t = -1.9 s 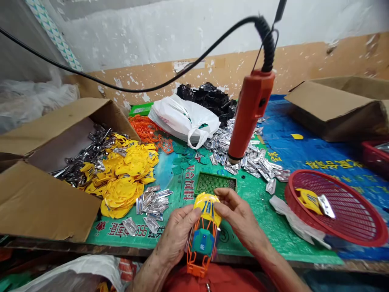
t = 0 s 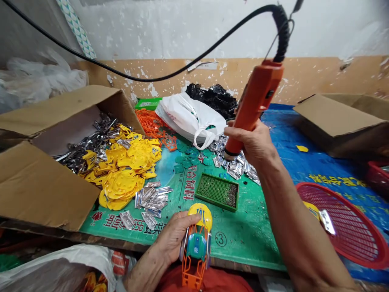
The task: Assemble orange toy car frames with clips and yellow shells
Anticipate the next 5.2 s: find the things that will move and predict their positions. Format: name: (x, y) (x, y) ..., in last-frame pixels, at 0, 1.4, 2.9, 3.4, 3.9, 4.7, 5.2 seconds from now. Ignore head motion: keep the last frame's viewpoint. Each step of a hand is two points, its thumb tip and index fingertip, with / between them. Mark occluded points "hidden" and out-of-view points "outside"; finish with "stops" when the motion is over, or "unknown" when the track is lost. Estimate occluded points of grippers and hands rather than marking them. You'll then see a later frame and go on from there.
orange toy car with yellow hood: (196, 244) (197, 239) (201, 241) (199, 242) (198, 239) (198, 236) (198, 234)
orange electric screwdriver: (253, 108) (232, 159) (256, 166) (259, 171) (271, 153) (238, 158) (248, 153)
left hand: (206, 217)/(206, 221) (205, 214)/(208, 217) (210, 215)/(209, 216) (208, 214)/(208, 218) (204, 211)/(207, 214) (204, 209)/(204, 211) (202, 208)/(202, 209)
right hand: (226, 129)/(233, 117) (205, 173)/(210, 175) (208, 189)/(222, 158) (206, 195)/(211, 180) (222, 172)/(230, 160) (208, 173)/(213, 172) (212, 171)/(218, 169)

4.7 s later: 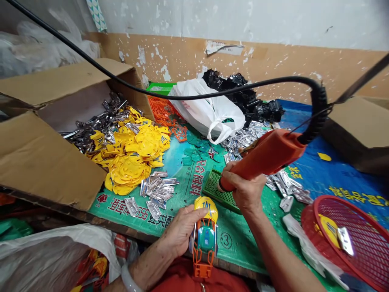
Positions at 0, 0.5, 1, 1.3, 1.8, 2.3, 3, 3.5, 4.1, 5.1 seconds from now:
orange toy car with yellow hood: (205, 236) (204, 234) (205, 235) (204, 235) (204, 235) (203, 235) (202, 237) (203, 239) (204, 245) (199, 241)
orange electric screwdriver: (263, 160) (281, 156) (304, 176) (300, 179) (296, 182) (288, 187) (272, 163) (264, 162) (257, 165) (265, 163)
left hand: (213, 209)/(212, 210) (211, 207)/(210, 207) (210, 207)/(208, 205) (210, 206)/(209, 204) (209, 206)/(208, 206) (209, 208)/(208, 208) (210, 207)/(209, 210) (211, 211)/(210, 217) (207, 218)/(212, 221) (203, 213)/(200, 220)
right hand: (223, 171)/(229, 171) (231, 171)/(238, 169) (234, 197)/(253, 159) (231, 200)/(249, 161) (225, 202)/(234, 180) (217, 206)/(226, 185) (227, 175)/(234, 177) (222, 175)/(228, 175) (220, 176)/(226, 177) (224, 174)/(229, 175)

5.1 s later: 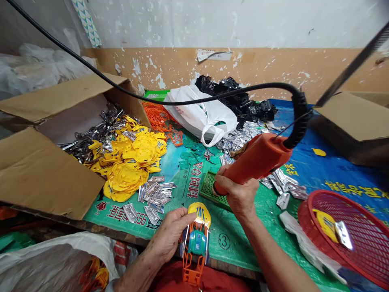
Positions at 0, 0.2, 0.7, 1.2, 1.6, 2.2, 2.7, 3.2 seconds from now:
orange electric screwdriver: (253, 162) (250, 164) (250, 164) (260, 161) (285, 172) (276, 175) (272, 179) (265, 191)
left hand: (199, 214)/(197, 222) (198, 214)/(198, 221) (200, 211)/(199, 218) (202, 210)/(203, 217) (204, 211)/(203, 212) (204, 212)/(204, 216) (203, 212)/(205, 217) (203, 213)/(203, 221)
right hand: (216, 175)/(221, 175) (215, 176)/(219, 177) (214, 176)/(219, 178) (219, 173)/(224, 173) (225, 194)/(236, 172) (217, 196)/(235, 159) (212, 200)/(224, 172) (205, 206)/(214, 207)

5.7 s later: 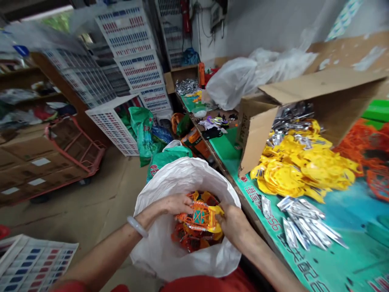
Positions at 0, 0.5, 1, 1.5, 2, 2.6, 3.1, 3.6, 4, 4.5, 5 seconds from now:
orange toy car with yellow hood: (201, 217) (198, 202) hidden hidden hidden hidden hidden hidden hidden hidden hidden
left hand: (195, 212)/(192, 212) (193, 200)/(189, 202) unknown
right hand: (220, 212)/(216, 210) (211, 197)/(212, 196) (240, 216)/(234, 210) outside (383, 214)/outside outside outside outside outside outside outside

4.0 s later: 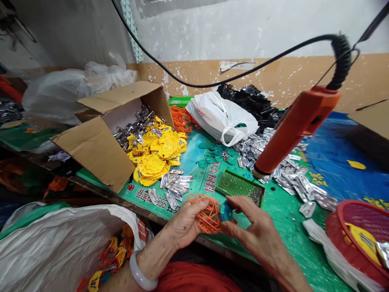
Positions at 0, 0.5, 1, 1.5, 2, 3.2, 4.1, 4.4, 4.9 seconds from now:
orange electric screwdriver: (294, 132) (294, 132) (294, 132) (294, 132) (294, 132) (294, 132) (294, 132) (294, 132) (285, 116)
orange plastic car frame: (205, 213) (209, 218) (213, 218) (217, 219) (215, 218) (213, 219) (216, 219) (222, 226) (223, 233)
teal plastic roof piece: (227, 212) (220, 216) (222, 215) (229, 216) (223, 217) (223, 224) (222, 225) (224, 227) (226, 235)
left hand: (210, 200)/(216, 204) (214, 203)/(219, 205) (216, 208)/(221, 206) (216, 207)/(223, 206) (218, 209)/(223, 206) (224, 216)/(229, 210) (227, 223)/(225, 213) (231, 225)/(226, 211) (234, 238)/(232, 227)
right hand: (222, 219)/(222, 201) (219, 221)/(214, 204) (219, 222)/(216, 205) (224, 222)/(224, 208) (219, 224)/(218, 206) (218, 228)/(220, 214) (218, 235)/(219, 219) (284, 207)/(295, 191) (258, 130)/(262, 116)

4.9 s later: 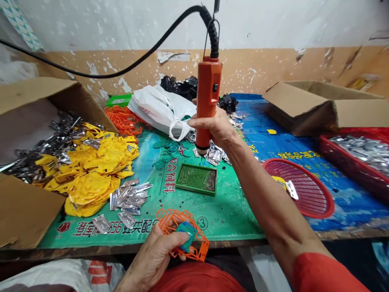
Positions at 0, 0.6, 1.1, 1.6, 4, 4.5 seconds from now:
orange electric screwdriver: (207, 105) (268, 164) (264, 170) (285, 154) (242, 206) (239, 204)
orange plastic car frame: (182, 234) (199, 239) (202, 238) (205, 242) (192, 231) (190, 230)
teal plastic roof piece: (185, 234) (201, 241) (203, 237) (207, 238) (198, 224) (196, 223)
left hand: (191, 234)/(192, 223) (204, 240)/(205, 227) (207, 233)/(205, 223) (211, 236)/(209, 224) (206, 229)/(205, 229) (204, 226)/(201, 231)
right hand: (189, 123)/(192, 109) (237, 175)/(242, 172) (235, 182)/(241, 183) (231, 184)/(236, 178) (219, 232)/(224, 217) (213, 228)/(218, 203)

